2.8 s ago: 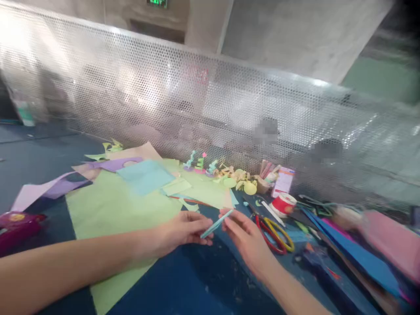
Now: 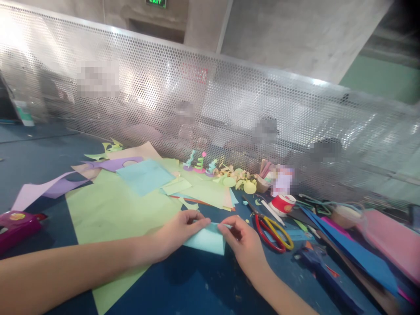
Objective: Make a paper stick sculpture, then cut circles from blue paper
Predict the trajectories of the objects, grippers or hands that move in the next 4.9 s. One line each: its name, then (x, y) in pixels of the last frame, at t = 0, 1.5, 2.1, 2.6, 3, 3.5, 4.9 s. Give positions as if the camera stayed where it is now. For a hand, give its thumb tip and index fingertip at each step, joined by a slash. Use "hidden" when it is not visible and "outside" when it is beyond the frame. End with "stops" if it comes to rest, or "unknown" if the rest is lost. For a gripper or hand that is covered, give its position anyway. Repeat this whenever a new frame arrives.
small light blue paper sheet: (208, 238) (207, 244) (207, 245) (207, 239) (208, 235) (208, 224) (213, 242)
left hand: (210, 221)/(205, 228) (212, 230)/(212, 235) (211, 229)/(212, 234) (208, 219)/(210, 226) (205, 218)/(208, 222) (203, 204)/(202, 207) (212, 221)/(214, 222)
right hand: (219, 225)/(221, 230) (220, 233)/(215, 228) (219, 232)/(215, 231) (219, 227)/(218, 224) (218, 235)/(222, 216) (213, 238)/(214, 241) (226, 225)/(223, 224)

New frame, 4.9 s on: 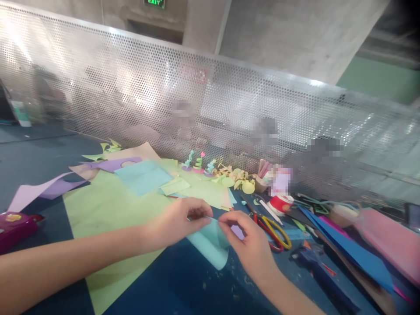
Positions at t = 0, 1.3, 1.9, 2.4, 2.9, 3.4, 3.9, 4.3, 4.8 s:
small light blue paper sheet: (210, 242) (199, 261) (206, 259) (207, 261) (206, 261) (204, 264) (205, 255) (206, 252) (202, 254)
left hand: (209, 221)/(211, 221) (206, 233)/(205, 238) (205, 236)/(204, 240) (205, 236)/(204, 240) (205, 236)/(203, 239) (202, 241)/(203, 243) (204, 235)/(205, 236) (206, 231)/(206, 232) (205, 230)/(205, 232)
right hand: (223, 224)/(220, 224) (213, 236)/(209, 238) (210, 235)/(207, 239) (208, 237)/(208, 240) (208, 240)/(207, 242) (205, 241)/(207, 244) (211, 233)/(210, 237) (211, 230)/(210, 235) (211, 231)/(208, 234)

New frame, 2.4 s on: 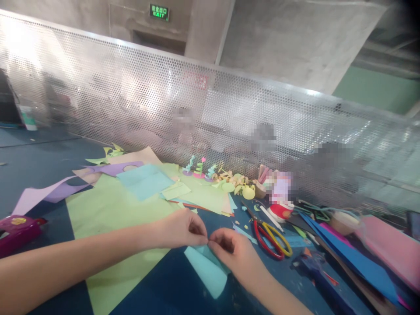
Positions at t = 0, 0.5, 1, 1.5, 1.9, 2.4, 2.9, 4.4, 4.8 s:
small light blue paper sheet: (208, 267) (208, 267) (206, 270) (206, 261) (207, 257) (204, 260) (208, 255) (211, 252) (208, 253)
left hand: (207, 241)/(205, 245) (207, 242)/(205, 245) (203, 247)/(205, 248) (205, 241)/(206, 241) (208, 237)/(207, 238) (207, 236)/(207, 237) (209, 236)/(208, 236) stops
right hand: (210, 243)/(209, 246) (209, 245)/(209, 248) (207, 246)/(209, 250) (212, 238)/(211, 243) (213, 236)/(211, 240) (212, 237)/(210, 240) (216, 235)/(213, 238) (219, 229)/(215, 232) (218, 229)/(215, 231)

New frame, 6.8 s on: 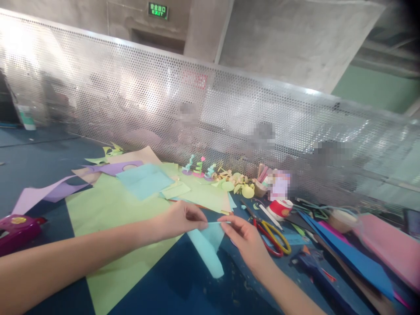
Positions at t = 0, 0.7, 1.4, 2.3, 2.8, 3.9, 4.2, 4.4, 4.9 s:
small light blue paper sheet: (207, 245) (205, 246) (207, 240) (209, 238) stops
right hand: (222, 223)/(218, 223) (218, 231)/(216, 231) (218, 229)/(216, 230) (220, 228)/(218, 227) (221, 228)/(219, 228) (222, 228)/(221, 227) (220, 228)/(219, 226) stops

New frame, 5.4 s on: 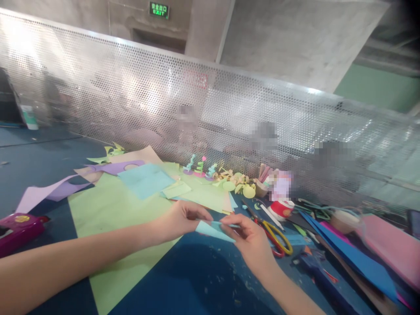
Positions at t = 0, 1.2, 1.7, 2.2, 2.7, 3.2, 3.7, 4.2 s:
left hand: (209, 227)/(214, 225) (207, 223)/(212, 228) (208, 222)/(209, 222) (204, 225)/(211, 230) (207, 217)/(209, 216) (206, 218)/(209, 215) (208, 219)/(207, 219) (203, 225)/(205, 225)
right hand: (224, 226)/(223, 225) (220, 225)/(220, 226) (223, 223)/(221, 222) (219, 227)/(214, 224) (221, 225)/(217, 221) (220, 226)/(216, 222) (222, 229)/(217, 225) (217, 230)/(214, 230)

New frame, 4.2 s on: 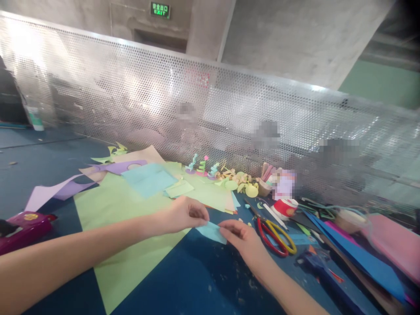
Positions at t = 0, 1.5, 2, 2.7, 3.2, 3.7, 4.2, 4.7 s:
left hand: (207, 224)/(209, 223) (207, 230)/(209, 228) (209, 228)/(211, 228) (208, 229)/(211, 226) (211, 238)/(210, 245) (216, 233)/(213, 242) (216, 241)/(212, 247) (217, 243)/(212, 249)
right hand: (221, 229)/(218, 229) (219, 233)/(217, 234) (220, 234)/(221, 234) (220, 233)/(217, 231) (216, 238)/(213, 238) (231, 220)/(225, 219) (221, 234)/(219, 239) (220, 238)/(218, 242)

